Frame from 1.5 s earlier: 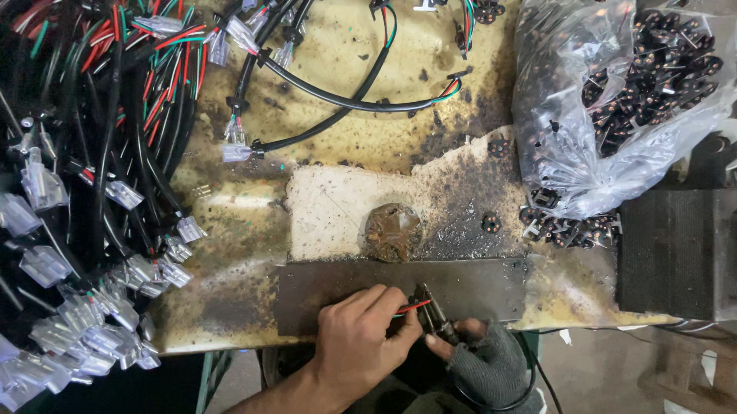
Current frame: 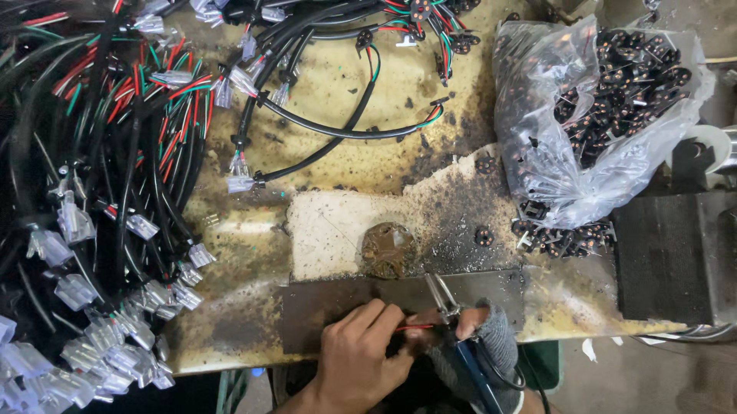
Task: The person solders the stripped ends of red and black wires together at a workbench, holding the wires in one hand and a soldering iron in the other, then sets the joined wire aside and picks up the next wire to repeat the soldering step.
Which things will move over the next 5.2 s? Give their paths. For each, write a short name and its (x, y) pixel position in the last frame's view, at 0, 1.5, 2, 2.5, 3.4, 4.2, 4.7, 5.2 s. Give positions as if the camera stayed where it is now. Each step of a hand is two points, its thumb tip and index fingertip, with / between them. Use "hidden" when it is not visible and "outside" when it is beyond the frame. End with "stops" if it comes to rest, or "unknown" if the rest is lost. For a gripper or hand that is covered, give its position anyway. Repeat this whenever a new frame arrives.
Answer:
blue-handled soldering iron: (463, 343) (481, 336) (454, 346) (459, 346) (482, 386) (491, 379) (478, 390) (482, 389)
black cable with colored wires and clear plug: (374, 334) (345, 311) (378, 343) (371, 334) stops
small black round contact plate: hidden (396, 303) (409, 314) (411, 316) stops
left hand: (409, 342)/(398, 324) (387, 286)/(375, 298) (412, 325)/(407, 329) (410, 328)/(402, 325) stops
right hand: (462, 331)/(462, 330) (435, 331)/(476, 309) (472, 318)/(451, 324) (460, 312)/(451, 318) (459, 365)/(462, 358) (464, 359)/(476, 346) (459, 367)/(467, 394) (464, 367)/(470, 394)

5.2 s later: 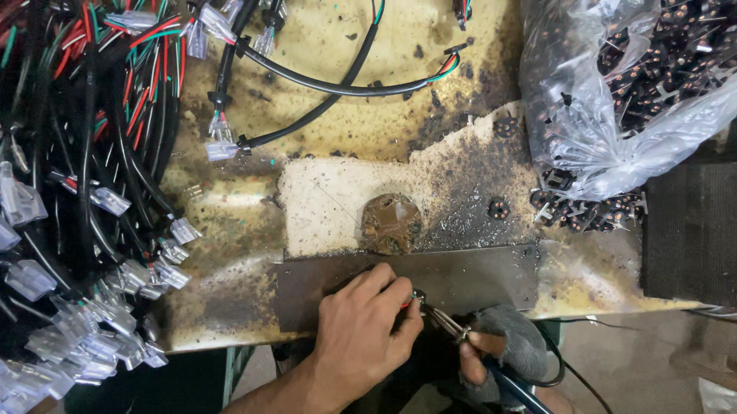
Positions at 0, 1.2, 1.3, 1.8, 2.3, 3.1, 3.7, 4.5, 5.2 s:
blue-handled soldering iron: (488, 362) (485, 350) (535, 327) (556, 255) (571, 307) (556, 308) (485, 310) (482, 326) (480, 324)
black cable with colored wires and clear plug: (373, 313) (375, 314) (375, 313) (376, 307) (377, 306) (380, 306) (383, 305) (291, 322) (349, 27)
small black round contact plate: (418, 297) (417, 302) (418, 298) (418, 292) (420, 290) (422, 291) (425, 287) (398, 327) outside
left hand: (416, 305)/(402, 305) (417, 306)/(402, 303) (418, 306)/(402, 304) (415, 302)/(399, 301) (414, 303)/(400, 301) (420, 301)/(403, 300) (420, 296)/(406, 296) (364, 307)/(353, 298) (176, 197)/(165, 205)
right hand: (470, 341)/(476, 366) (479, 347)/(495, 315) (500, 322)/(517, 286) (542, 218)/(566, 213) (514, 270)/(567, 269) (529, 259)/(528, 259) (445, 304)/(484, 283) (489, 291)/(492, 285) (431, 306)/(473, 285)

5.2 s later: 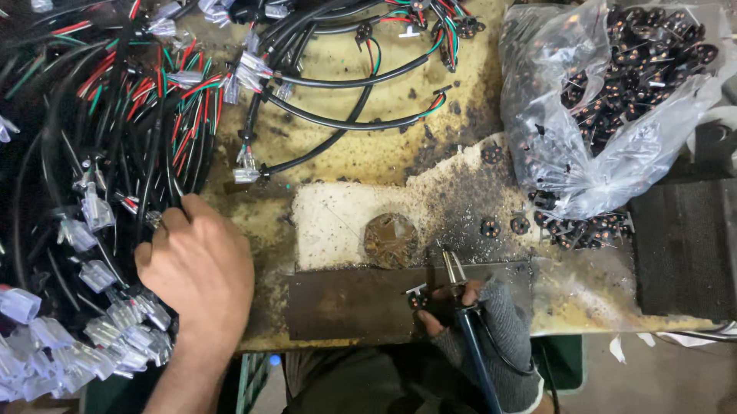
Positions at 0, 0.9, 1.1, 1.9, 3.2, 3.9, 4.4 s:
blue-handled soldering iron: (470, 334) (488, 324) (535, 323) (497, 322) (482, 326) (483, 328) (463, 336)
black cable with colored wires and clear plug: (179, 207) outside (332, 379) (382, 337) (362, 335) (331, 307) (347, 325)
left hand: (207, 216)/(198, 223) (99, 263)/(69, 230) (378, 348)/(399, 328) (432, 333)/(413, 336) (413, 320)/(407, 309) (370, 269)/(359, 272) (400, 304)/(388, 308)
right hand: (426, 318)/(462, 297) (454, 315)/(481, 295) (528, 288)/(527, 271) (451, 306)/(490, 290) (439, 313)/(476, 294) (436, 307)/(480, 294) (428, 333)/(456, 297)

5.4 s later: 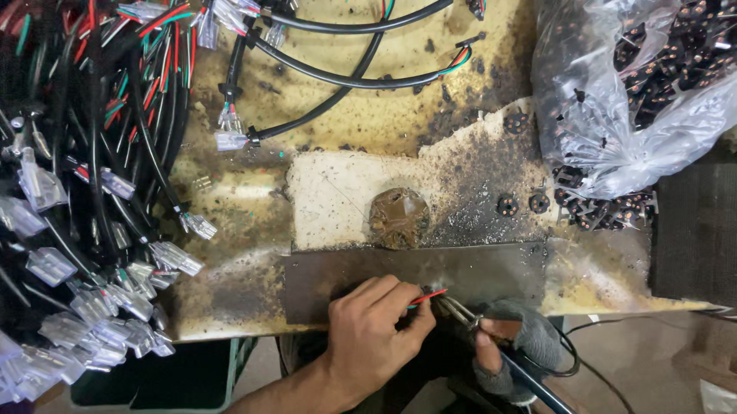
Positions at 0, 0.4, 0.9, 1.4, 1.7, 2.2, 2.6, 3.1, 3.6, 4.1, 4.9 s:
blue-handled soldering iron: (507, 356) (503, 360) (519, 359) (509, 367) (498, 364) (512, 358) (478, 332) (480, 331) (496, 315) (498, 309) (491, 312)
black cable with colored wires and clear plug: (378, 319) (377, 314) (377, 310) (378, 312) (378, 311) (380, 312) (380, 313) (380, 313) (381, 309) (382, 310) (343, 277)
small black round contact plate: (428, 294) (428, 294) (428, 294) (428, 294) (428, 294) (428, 294) (428, 294) (428, 294) hidden hidden (399, 268)
left hand: (426, 304)/(416, 298) (425, 302)/(412, 301) (426, 299)/(412, 297) (429, 301)/(412, 298) (430, 300)/(413, 297) (431, 301)/(416, 296) (429, 300)/(414, 297) (430, 300)/(416, 295) (432, 306)/(419, 292) (432, 292)/(427, 281) (390, 242)/(374, 253)
right hand: (483, 323)/(484, 341) (480, 336)/(485, 329) (491, 329)/(496, 323) (484, 339)/(488, 328) (484, 339)/(489, 331) (492, 339)/(501, 327) (464, 334)/(476, 328) (458, 334)/(471, 326) (472, 297)/(482, 291) (449, 288)/(494, 278) (441, 293)/(484, 281)

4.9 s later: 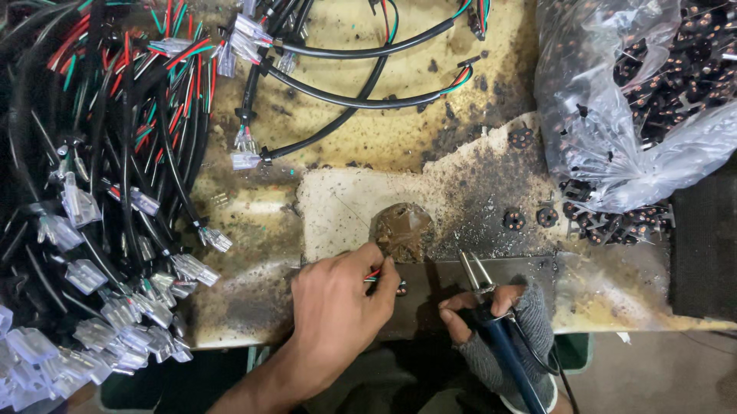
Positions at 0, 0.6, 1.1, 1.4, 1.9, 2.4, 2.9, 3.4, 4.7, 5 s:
blue-handled soldering iron: (497, 334) (469, 334) (468, 339) (470, 338) (472, 375) (492, 375) (491, 371) (511, 374) (513, 366) (517, 370)
black cable with colored wires and clear plug: (346, 296) (383, 334) (373, 323) (374, 324) (374, 322) stops
small black round contact plate: (400, 287) (418, 299) stops
left hand: (391, 262)/(376, 273) (423, 311)/(419, 312) (419, 320)/(407, 317) (417, 314)/(406, 311) (419, 310)/(406, 311) (416, 310)/(400, 310) (415, 310)/(402, 312) (415, 311)/(402, 312) stops
right hand: (447, 312)/(490, 301) (436, 314)/(462, 305) (474, 303)/(462, 309) (473, 311)/(470, 310) (459, 348)/(462, 351) (479, 350)/(487, 348) (474, 348)/(488, 335) (493, 344)/(501, 338) (486, 348)/(497, 334) (492, 346)/(499, 338)

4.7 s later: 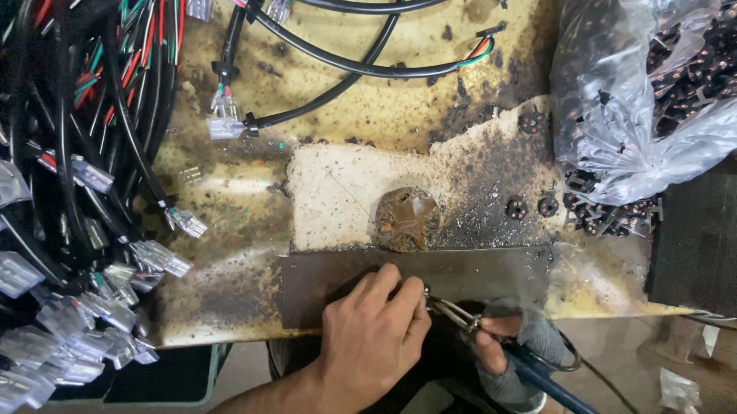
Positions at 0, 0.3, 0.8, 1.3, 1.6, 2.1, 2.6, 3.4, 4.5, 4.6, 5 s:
blue-handled soldering iron: (509, 354) (509, 357) (493, 362) (468, 350) (460, 349) (490, 352) (465, 343) (465, 345) (492, 366) stops
black cable with colored wires and clear plug: (375, 310) (374, 312) (377, 314) (379, 315) (380, 312) (380, 313) (378, 320) (383, 324) (371, 317) stops
left hand: (420, 308)/(411, 306) (420, 308)/(411, 306) (422, 311)/(412, 310) (424, 312)/(414, 310) (424, 314)/(415, 307) (425, 316)/(419, 302) (422, 303)/(412, 280) (421, 309)/(421, 293) (408, 313)/(415, 294) (409, 311)/(415, 295) (416, 307)/(413, 299)
right hand: (483, 337)/(493, 323) (485, 334)/(491, 325) (469, 344)/(479, 330) (443, 358)/(443, 344) (451, 363)/(431, 341) (467, 318)/(458, 319) (459, 313)/(446, 312) (464, 307)/(431, 310) (468, 338)/(479, 320) (468, 336)/(478, 325) (471, 332)/(479, 331)

